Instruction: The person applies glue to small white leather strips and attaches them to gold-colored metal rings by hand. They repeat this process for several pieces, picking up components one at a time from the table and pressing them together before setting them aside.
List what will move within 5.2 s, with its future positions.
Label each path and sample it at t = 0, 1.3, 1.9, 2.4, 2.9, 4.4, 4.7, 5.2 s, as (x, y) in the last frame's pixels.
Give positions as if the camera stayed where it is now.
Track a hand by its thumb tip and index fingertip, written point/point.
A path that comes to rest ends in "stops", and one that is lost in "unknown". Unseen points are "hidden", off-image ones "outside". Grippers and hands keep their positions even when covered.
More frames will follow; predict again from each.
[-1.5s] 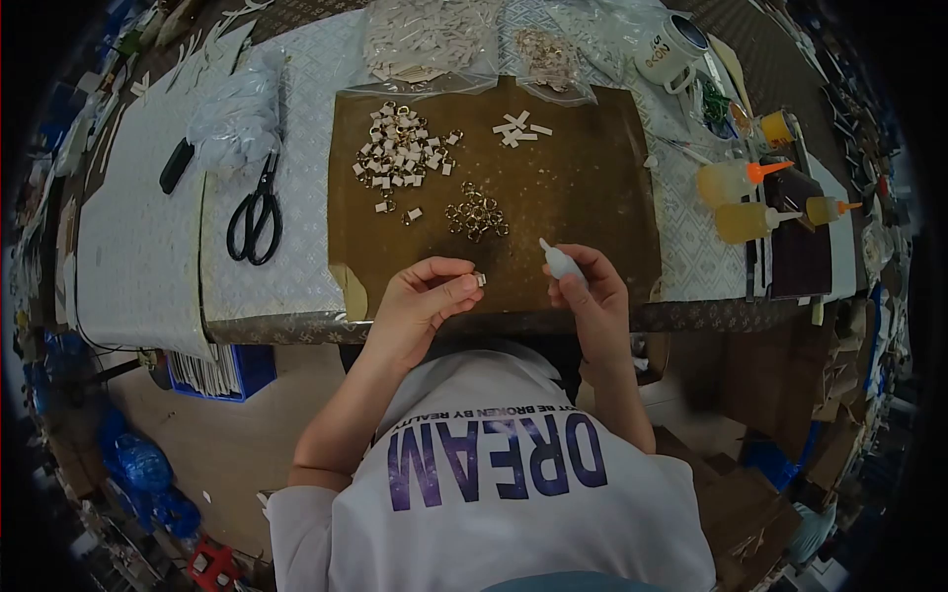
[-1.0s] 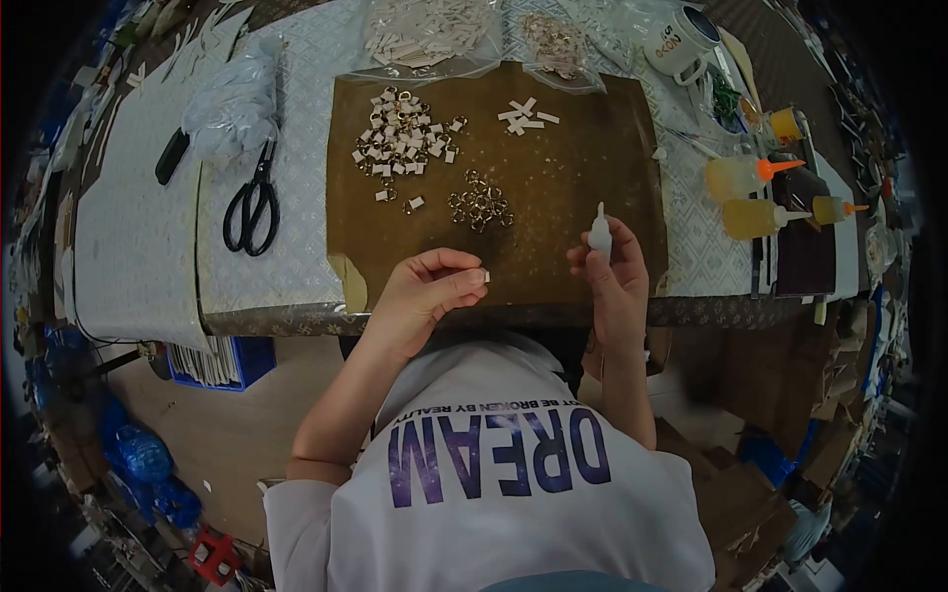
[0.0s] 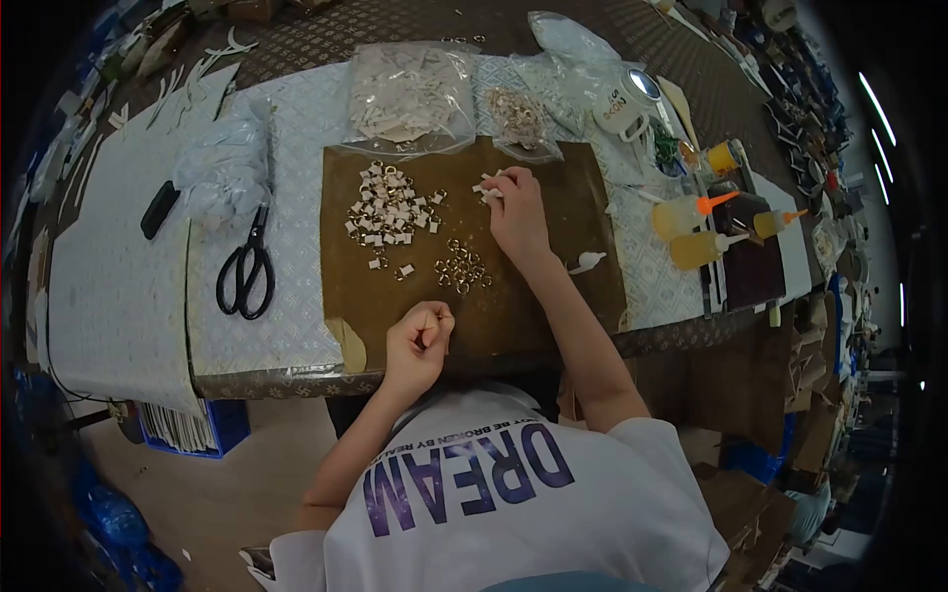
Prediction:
gold ring with white leather tab: hidden (464, 329) (442, 315) hidden hidden hidden hidden hidden
white leather strip: (486, 192) hidden hidden (513, 299) (515, 292) (486, 336) (501, 336) (492, 314)
gold metal ring: hidden hidden hidden hidden (483, 301) (481, 336) (484, 328) (489, 315)
left hand: (449, 324)/(425, 342) (454, 333)/(454, 319) (433, 309)/(436, 302) (450, 272)/(448, 260) (474, 302)/(478, 291) (477, 343)/(484, 328) (495, 343)/(497, 328) (478, 316)/(481, 305)
right hand: (492, 196)/(490, 189) (477, 339)/(475, 330) (465, 327)/(459, 328) (525, 308)/(512, 297) (529, 300)/(512, 288) (497, 343)/(500, 334) (507, 342)/(511, 335) (568, 275)/(601, 250)

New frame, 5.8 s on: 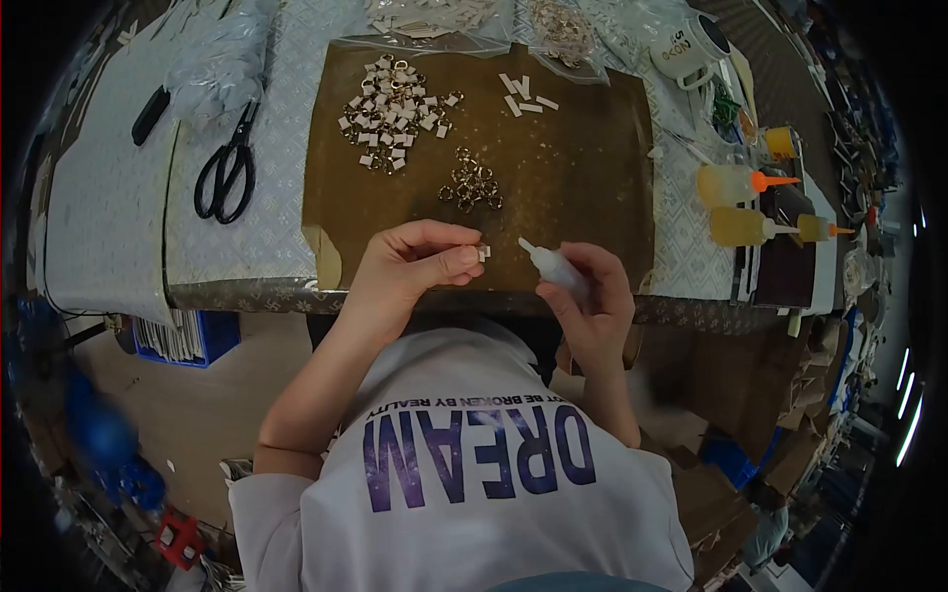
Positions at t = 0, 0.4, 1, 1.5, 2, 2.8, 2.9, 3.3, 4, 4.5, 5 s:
small white glue bottle: (554, 268) (539, 278) (527, 275) (540, 270) (566, 248) (611, 195) (612, 194) (615, 202) stops
white leather strip: (483, 252) (477, 257) (472, 258) (471, 255) (462, 253) (464, 257) (464, 257) hidden hidden hidden hidden
gold metal ring: (478, 253) (473, 259) (468, 259) (465, 256) (458, 253) (460, 258) (460, 258) hidden hidden hidden hidden
left hand: (466, 252)/(472, 235) (461, 259)/(468, 240) (460, 258)/(466, 241) (449, 255)/(458, 238) (442, 252)/(451, 238) (454, 256)/(453, 246) (454, 254)/(449, 245) (409, 234)/(389, 248) (421, 267)/(409, 278) (422, 244)/(412, 253) (416, 243)/(414, 253)
right hand: (543, 287)/(564, 242) (530, 294)/(542, 259) (520, 286)/(530, 254) (536, 285)/(542, 252) (575, 261)/(565, 238) (597, 199)/(613, 182) (597, 198)/(612, 182) (612, 230)/(646, 217) (640, 262)/(653, 261) (605, 268)/(614, 272) (584, 276)/(588, 273)

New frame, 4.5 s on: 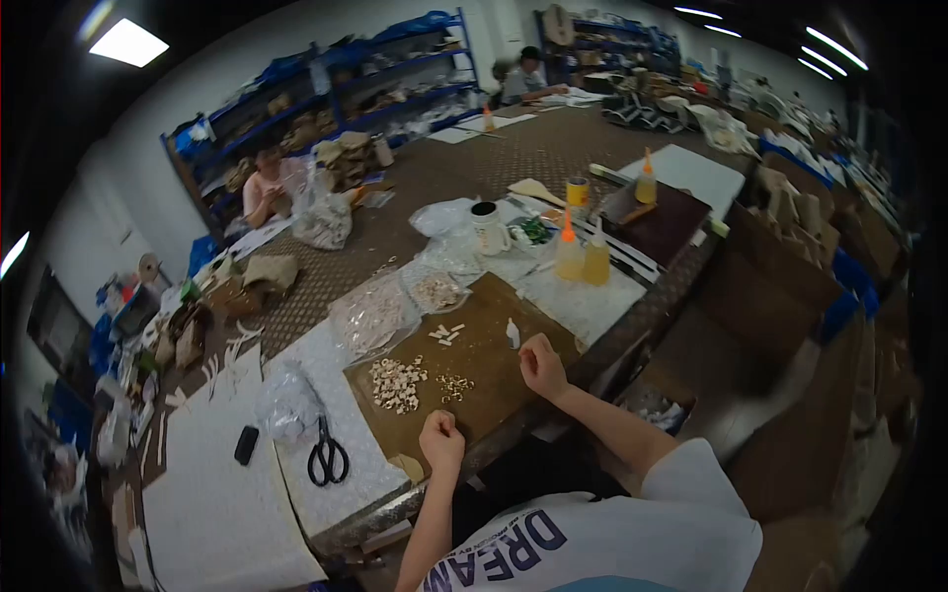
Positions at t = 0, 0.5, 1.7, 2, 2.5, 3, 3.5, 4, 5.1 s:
small white glue bottle: (512, 333) (512, 333) (512, 333) (512, 333) (512, 333) (512, 331) (578, 290) stops
bunch of gold rings with white tabs: (396, 383) (396, 383) (396, 383) (396, 383) (396, 383) (396, 383) (399, 379) (404, 368) (421, 370)
left hand: (447, 423)/(444, 427) (443, 423)/(444, 425) (414, 442)/(417, 434) (415, 430)/(416, 420) (414, 393)/(418, 389) (404, 327)/(401, 313) (424, 386)/(385, 361) (415, 366)/(394, 350) (413, 368)/(399, 352)
right hand: (525, 356)/(526, 352) (520, 368)/(519, 365) (394, 425)/(397, 429) (433, 429)/(437, 431) (461, 403)/(466, 403) (507, 336)/(509, 322) (564, 295)/(570, 287) (465, 334)/(454, 331) (433, 361)/(415, 345)

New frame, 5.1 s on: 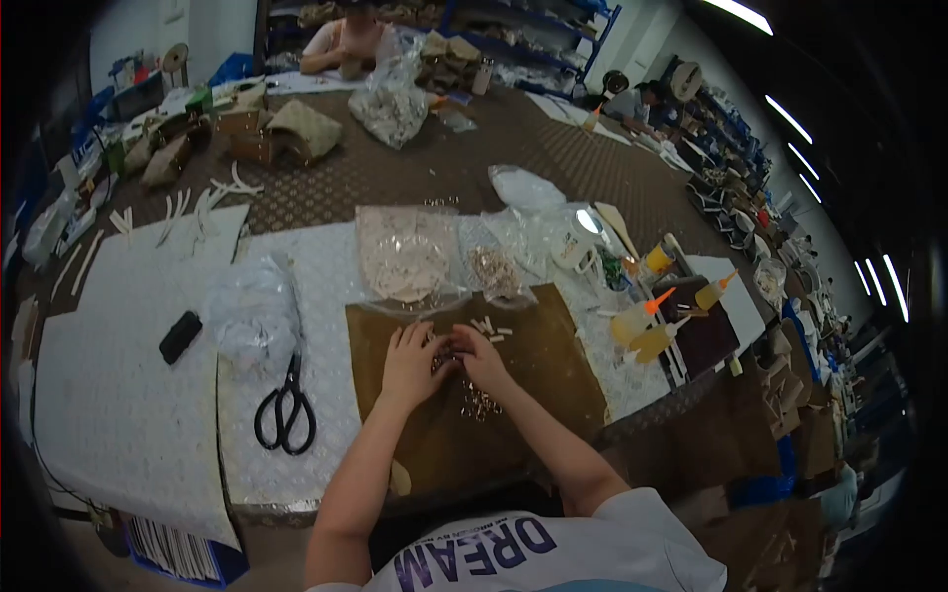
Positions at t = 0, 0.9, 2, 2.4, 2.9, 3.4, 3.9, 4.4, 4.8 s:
bunch of gold rings with white tabs: (441, 355) (426, 363) (496, 321) (491, 311) (503, 302) (502, 303) (508, 292) hidden hidden
left hand: (451, 364)/(443, 335) (458, 360)/(453, 353) (516, 294)/(527, 292) (505, 294)/(517, 288) (504, 279)/(515, 275) (498, 269)/(501, 274) (502, 277)/(512, 278) (470, 341)/(471, 329) (430, 378)/(424, 346)
right hand: (464, 356)/(453, 327) (536, 311)/(552, 300) (538, 285)/(528, 279) (536, 284)/(527, 277) (564, 285)/(541, 278) (546, 306)/(537, 294) (547, 285)/(533, 278) (540, 254)/(513, 254) (521, 324)/(525, 321)

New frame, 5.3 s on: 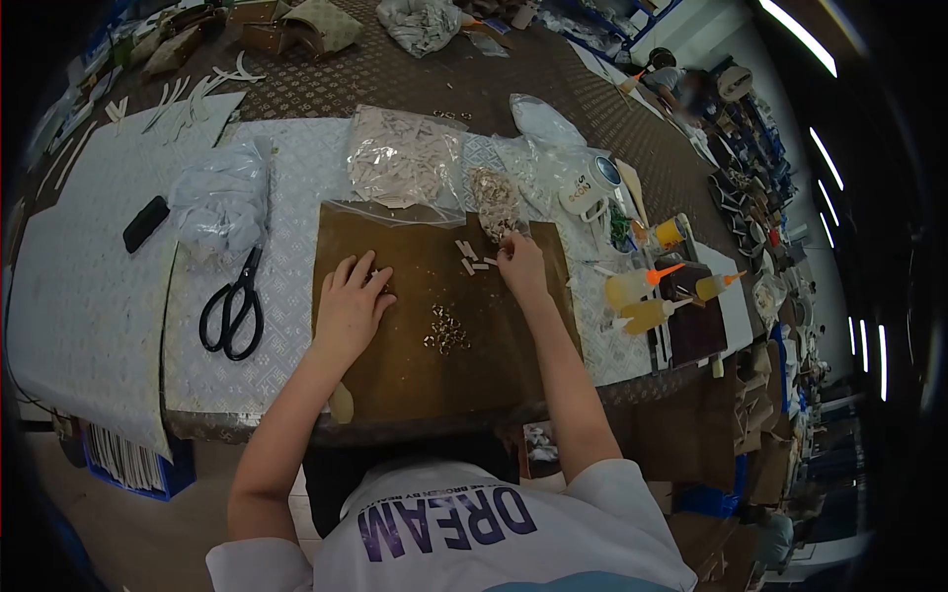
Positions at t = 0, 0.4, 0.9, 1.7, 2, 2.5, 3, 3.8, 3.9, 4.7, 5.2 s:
small clear bag of finished rings: (496, 201) (494, 205) (495, 204) (492, 199) (492, 199) (492, 199) (495, 198) (508, 192) (513, 192) (517, 198) (516, 200)
small handful of gold rings with white tabs: (376, 289) (383, 287) (380, 289) (382, 292) (388, 297) (385, 298) (364, 281) (480, 230) (480, 226) hidden hidden
left hand: (384, 294)/(386, 272) (384, 294)/(380, 276) (373, 308)/(371, 265) (376, 291)/(377, 273) (380, 300)/(382, 290) (376, 299)/(374, 291) (366, 283)/(363, 273) (504, 221)/(507, 225) (508, 219)/(512, 219) (529, 196)/(521, 189) (532, 224)/(544, 212)
right hand: (500, 253)/(506, 247) (506, 245)/(510, 241) (503, 256)/(510, 244) (486, 253)/(493, 246) (478, 254)/(481, 247) (482, 254)/(487, 249) (506, 239)/(512, 224) (522, 220)/(517, 213) (529, 218)/(520, 210) (530, 227)/(540, 224) (531, 217)/(530, 218)

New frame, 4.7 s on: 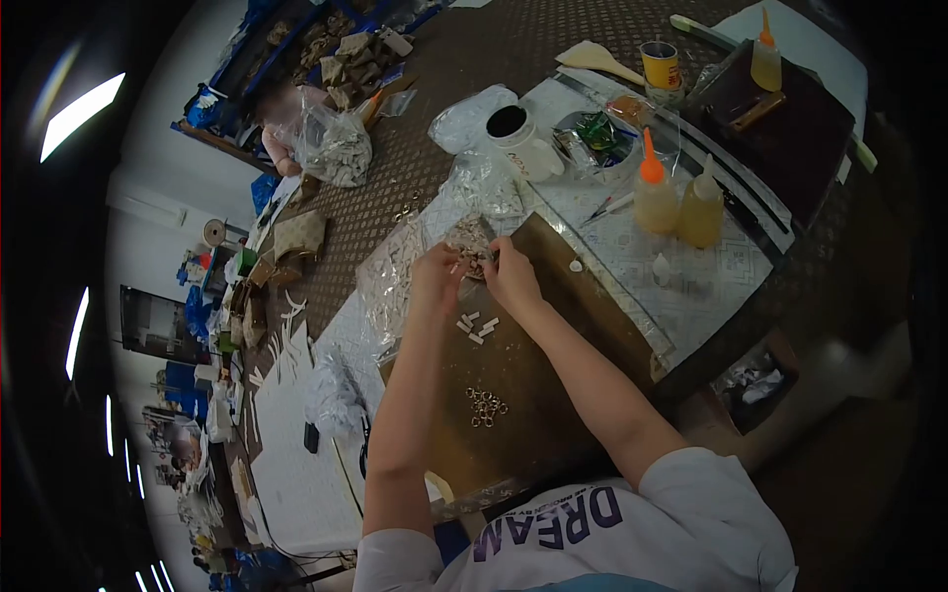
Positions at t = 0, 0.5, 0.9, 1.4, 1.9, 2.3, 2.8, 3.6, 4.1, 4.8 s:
small clear bag of finished rings: (470, 241) (468, 246) (467, 235) (470, 241) (472, 254) (479, 256) (464, 256) (469, 266) stops
left hand: (449, 253)/(451, 243) (469, 274)/(463, 258) (445, 238)/(447, 234) (450, 245)/(452, 242) (449, 255)/(444, 238) (469, 229)/(458, 210) (456, 291)/(447, 281) (459, 419)/(451, 398) (466, 431)/(464, 425) (469, 442)/(466, 431)
right hand: (487, 263)/(496, 250) (485, 250)/(489, 249) (497, 232)/(495, 232) (497, 232)/(496, 238) (495, 262)/(505, 254) (493, 263)/(498, 258) (477, 245)/(490, 246) (442, 349)/(436, 341) (482, 347)/(473, 331) (474, 356)/(472, 348)

